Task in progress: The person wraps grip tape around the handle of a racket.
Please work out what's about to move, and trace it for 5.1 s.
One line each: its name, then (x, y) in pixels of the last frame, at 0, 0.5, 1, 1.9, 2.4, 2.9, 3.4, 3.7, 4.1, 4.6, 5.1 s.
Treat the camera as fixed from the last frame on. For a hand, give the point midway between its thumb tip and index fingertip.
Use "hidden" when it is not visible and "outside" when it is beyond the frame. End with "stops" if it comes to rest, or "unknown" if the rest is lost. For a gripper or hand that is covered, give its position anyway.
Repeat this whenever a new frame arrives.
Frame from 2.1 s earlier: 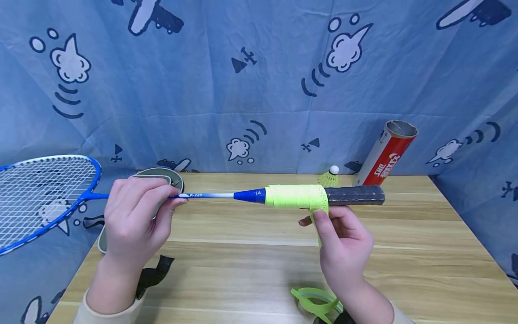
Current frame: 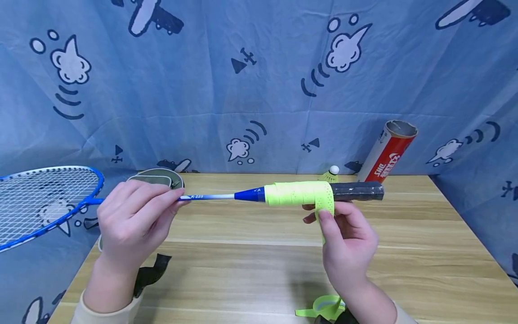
blue and white badminton racket: (185, 197) (185, 200) (183, 202) (182, 200) (181, 195) (181, 195) (176, 200) (176, 198) (172, 194) (174, 201) (171, 195)

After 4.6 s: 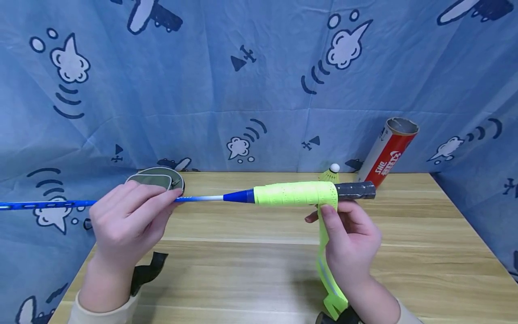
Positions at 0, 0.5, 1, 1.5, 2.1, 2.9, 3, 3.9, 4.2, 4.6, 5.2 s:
blue and white badminton racket: (173, 200) (170, 194) (169, 197) (172, 198) (169, 194) (168, 197) (169, 197) (167, 196) (166, 200) (166, 200) (163, 195)

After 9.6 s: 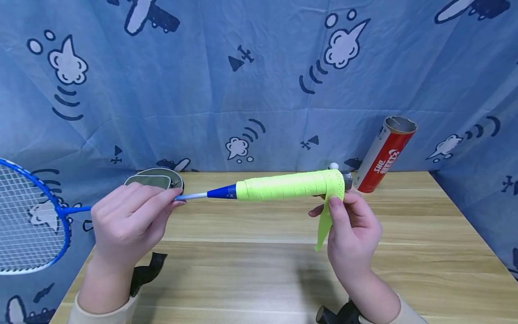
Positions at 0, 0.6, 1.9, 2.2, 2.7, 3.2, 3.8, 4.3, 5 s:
blue and white badminton racket: (157, 201) (157, 201) (153, 198) (153, 200) (150, 199) (153, 204) (148, 201) (149, 206) (145, 207)
neon yellow grip tape: (292, 185) (292, 185) (289, 184) (290, 186) (288, 185) (288, 189) (285, 182) (285, 190) (281, 191)

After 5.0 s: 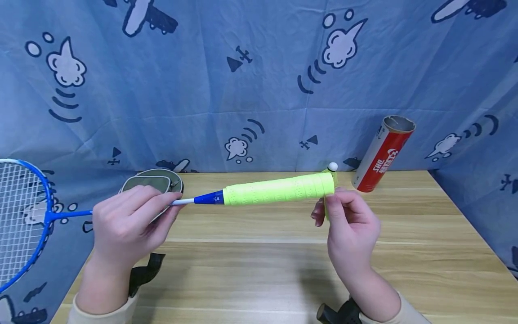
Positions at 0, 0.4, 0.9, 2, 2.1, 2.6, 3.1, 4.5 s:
blue and white badminton racket: (145, 207) (140, 203) (143, 200) (152, 209) (154, 208) (203, 224) (246, 241) (275, 251)
neon yellow grip tape: (280, 190) (275, 187) (276, 186) (282, 197) (285, 198) (332, 228) (366, 238) (380, 252)
left hand: (188, 198) (184, 195) (185, 193) (203, 206) (208, 207) (254, 228) (243, 242) (249, 267)
right hand: (333, 199) (329, 199) (329, 201) (331, 189) (335, 190) (303, 221) (322, 241) (347, 253)

